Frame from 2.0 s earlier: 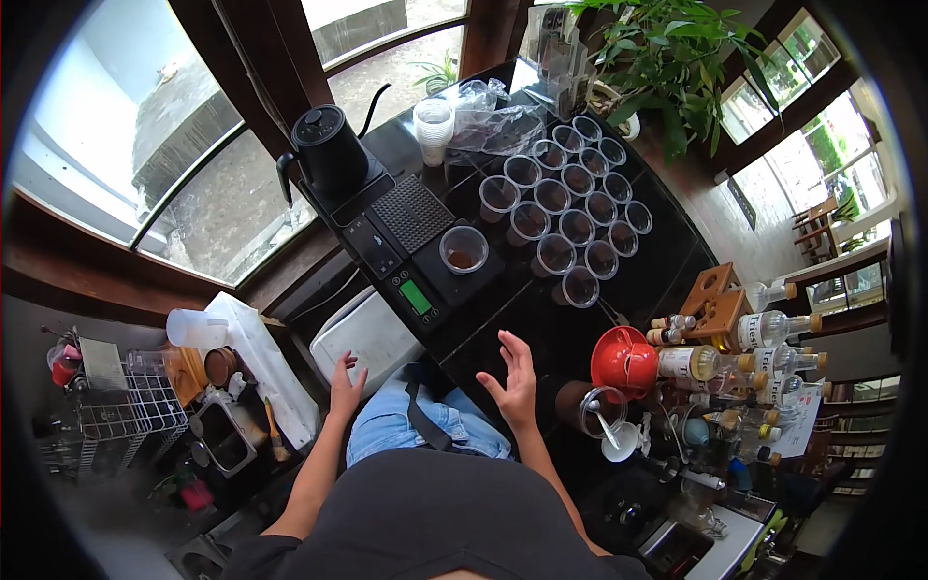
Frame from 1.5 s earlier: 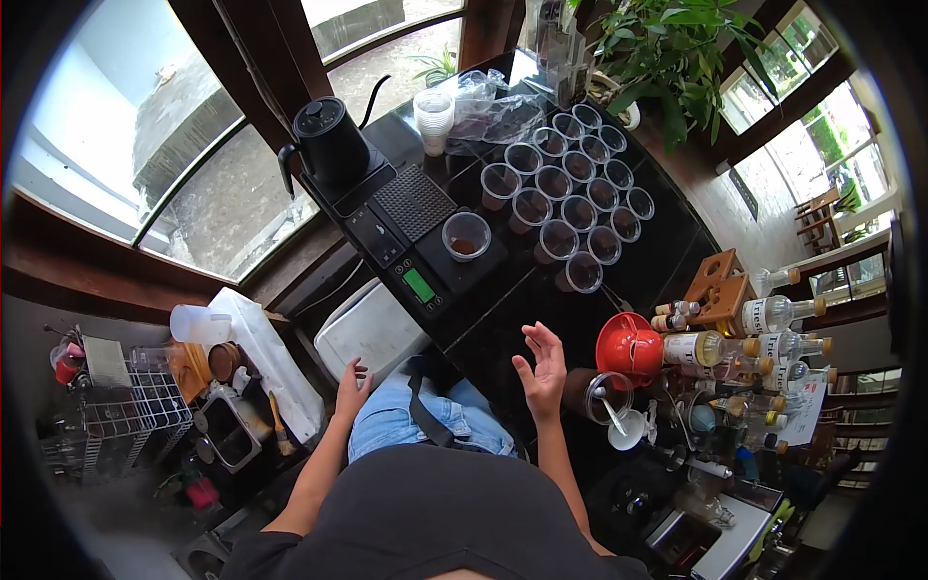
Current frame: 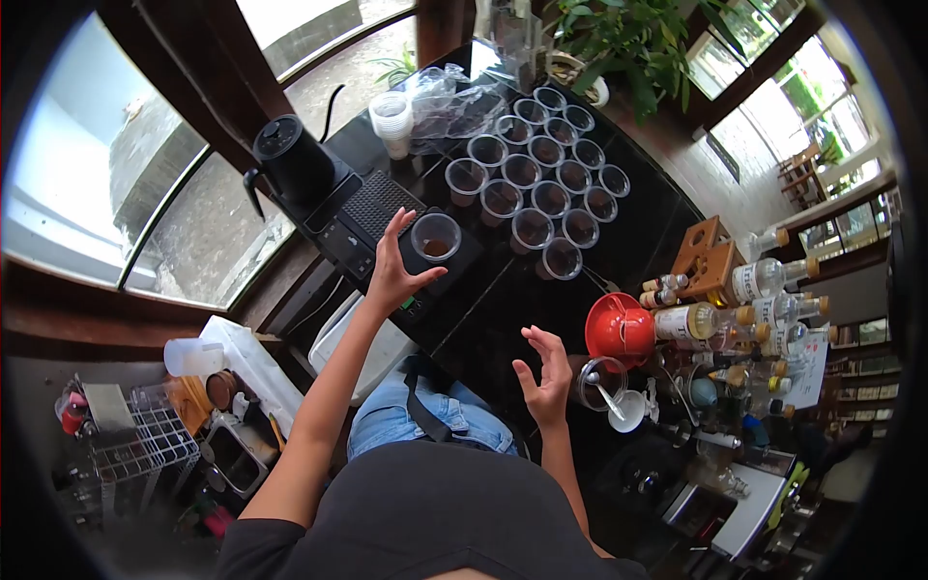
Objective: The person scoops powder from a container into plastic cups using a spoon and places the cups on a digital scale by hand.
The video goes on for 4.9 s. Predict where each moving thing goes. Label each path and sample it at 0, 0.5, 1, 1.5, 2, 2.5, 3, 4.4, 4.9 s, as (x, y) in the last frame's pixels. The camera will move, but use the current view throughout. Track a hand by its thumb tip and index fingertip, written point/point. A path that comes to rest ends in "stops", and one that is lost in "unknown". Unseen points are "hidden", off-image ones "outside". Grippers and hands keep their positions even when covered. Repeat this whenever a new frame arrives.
clear plastic cup with brown powder: (436, 239) (435, 235) (526, 324) (551, 344) (566, 352) (562, 343) (529, 328) stops
metal spoon: (606, 397) (606, 397) (610, 394) (629, 401) (587, 362) (591, 371) (618, 404) hidden (622, 382)
left hand: (445, 272)/(402, 209) (457, 254)/(419, 202) (527, 349)/(534, 288) (546, 369)/(567, 311) (563, 370)/(590, 325) (555, 363)/(582, 314) (532, 351)/(538, 291) (412, 313)/(389, 298) (413, 311)/(389, 299)
right hand: (514, 358)/(533, 329) (629, 410)/(657, 412) (621, 401)/(626, 396) (653, 437)/(647, 424) (600, 378)/(604, 363) (619, 399)/(621, 379) (641, 443)/(645, 427) unknown

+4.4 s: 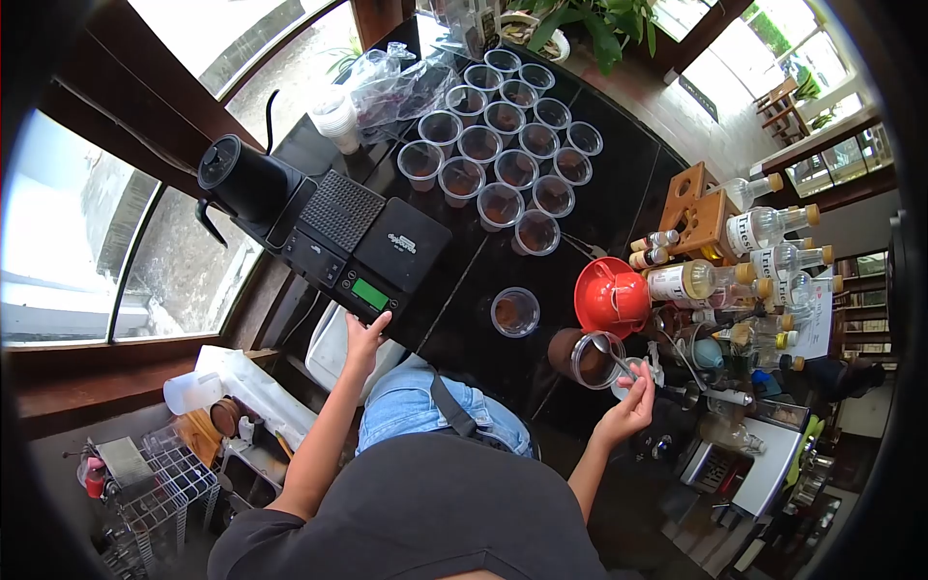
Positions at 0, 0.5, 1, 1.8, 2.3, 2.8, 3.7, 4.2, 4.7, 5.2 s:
clear plastic cup with brown powder: (513, 312) (513, 312) (513, 312) (513, 312) (513, 312) (513, 312) (508, 300) (500, 318) (416, 243) (387, 229)
left hand: (389, 313)/(364, 300) (389, 311)/(365, 301) (385, 313)/(359, 303) (386, 313)/(362, 305) (387, 313)/(363, 305) (376, 314)/(345, 312) (520, 329)/(511, 262) (507, 344)/(490, 271) (341, 329)/(285, 296) (287, 337)/(247, 322)

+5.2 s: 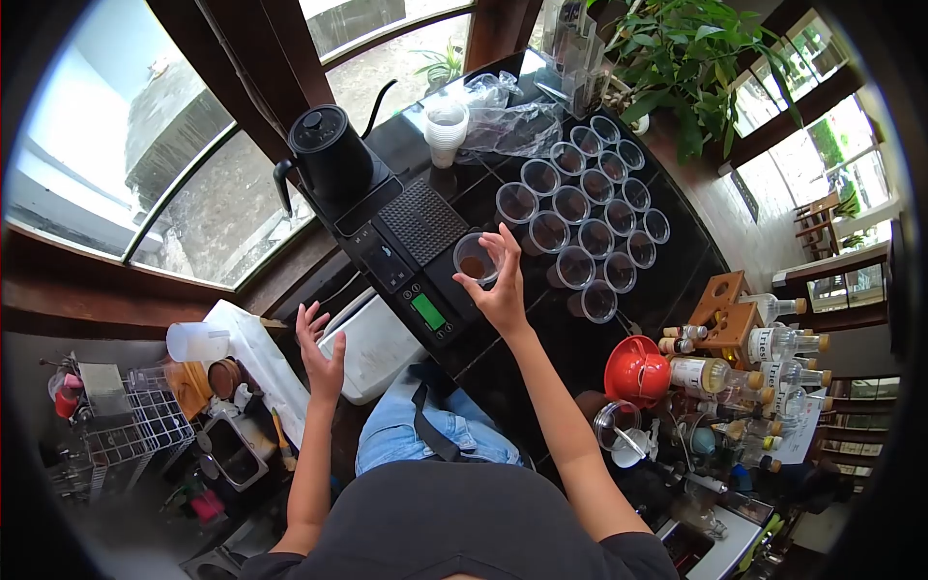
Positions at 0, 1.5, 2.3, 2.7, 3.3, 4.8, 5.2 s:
left hand: (342, 332)/(301, 303) (416, 325)/(390, 284) (407, 337)/(384, 300) (410, 337)/(389, 301) (412, 337)/(390, 302) (482, 304)/(452, 253) (477, 317)/(446, 270)
right hand: (457, 277)/(500, 226) (533, 395)/(588, 371) (529, 390)/(555, 370) (530, 390)/(552, 373) (535, 387)/(551, 373) (641, 444)/(639, 448) (638, 441)/(641, 444)

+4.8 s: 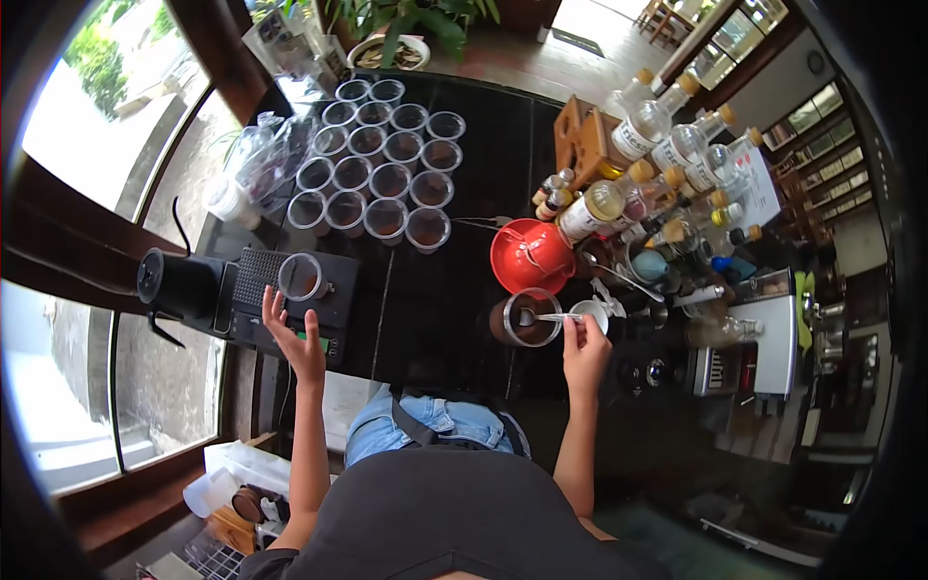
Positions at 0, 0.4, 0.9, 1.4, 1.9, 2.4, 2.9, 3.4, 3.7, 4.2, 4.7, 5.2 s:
metal spoon: (550, 316) (551, 315) (544, 325) (555, 326) (562, 325) (514, 294) (315, 262) (318, 265) (489, 277) (570, 303) (422, 240) (568, 310)
left hand: (310, 310)/(267, 290) (315, 322)/(272, 306) (308, 339)/(264, 319) (301, 358)/(261, 333) unknown
right hand: (567, 317)/(571, 322) (560, 317)/(565, 317) (561, 327)/(568, 331) (577, 333)/(582, 335) (585, 334)/(589, 337) (559, 303)/(563, 306) (340, 252)/(348, 254) (356, 250)/(361, 252) (538, 274)/(537, 270) (616, 320)/(607, 302) (491, 248)/(472, 228) (613, 322)/(603, 306)

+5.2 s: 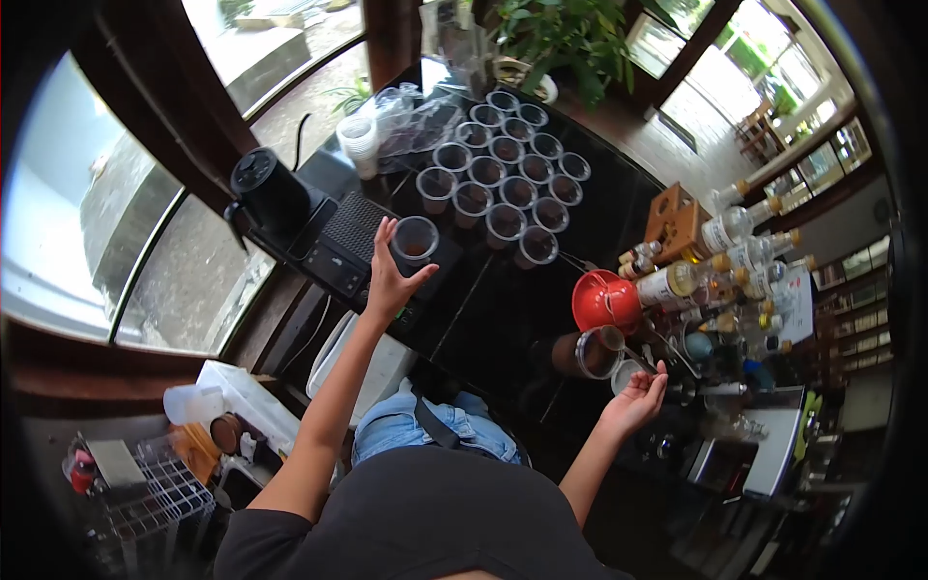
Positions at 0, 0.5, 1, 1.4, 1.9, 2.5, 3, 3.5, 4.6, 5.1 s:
clear plastic cup with brown powder: (415, 241) (412, 241) (454, 267) (509, 310) (512, 311) (432, 236) (416, 227) (416, 234) stops
metal spoon: (632, 355) (640, 376) (598, 336) (541, 320) (548, 322) (636, 376) (626, 372) (622, 366) (614, 366) (609, 363)
left hand: (435, 269)/(384, 218) (432, 262)/(384, 215) (463, 290)/(431, 233) (512, 331)/(495, 274) (514, 332)/(502, 276) (447, 255)/(402, 209) (434, 242)/(392, 202) (432, 249)/(390, 207) (396, 273)/(342, 228) (369, 279)/(317, 243)
right hand: (667, 375)/(663, 360) (667, 395)/(663, 381) (647, 369)/(638, 351) (563, 334)/(562, 320) (584, 339)/(575, 322) (654, 404)/(653, 391) (642, 394)/(643, 382) (643, 386)/(642, 375) (637, 384)/(635, 374) (636, 376)/(633, 366)

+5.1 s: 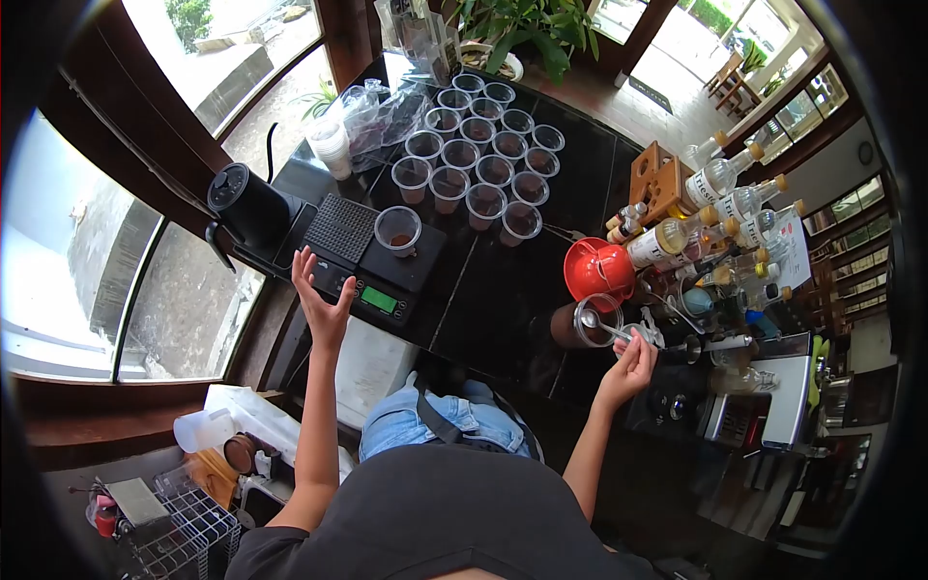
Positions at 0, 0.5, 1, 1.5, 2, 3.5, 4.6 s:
clear plastic cup with brown powder: (399, 231) (399, 231) (396, 231) (444, 249) (489, 277) (495, 286) (492, 287)
metal spoon: (609, 329) (606, 329) (620, 333) (616, 310) (511, 280) (524, 291) (636, 347)
left hand: (355, 277)/(299, 249) (354, 277)/(308, 248) (415, 252)/(362, 206) (460, 268)/(415, 211) (498, 299)/(465, 234) (500, 305)/(474, 245) (499, 310)/(475, 245)
right hand: (637, 339)/(634, 329) (634, 335)/(631, 324) (654, 346)/(647, 338) (655, 332)/(653, 319) (533, 290)/(530, 277) (549, 301)/(547, 287) (654, 367)/(657, 355)

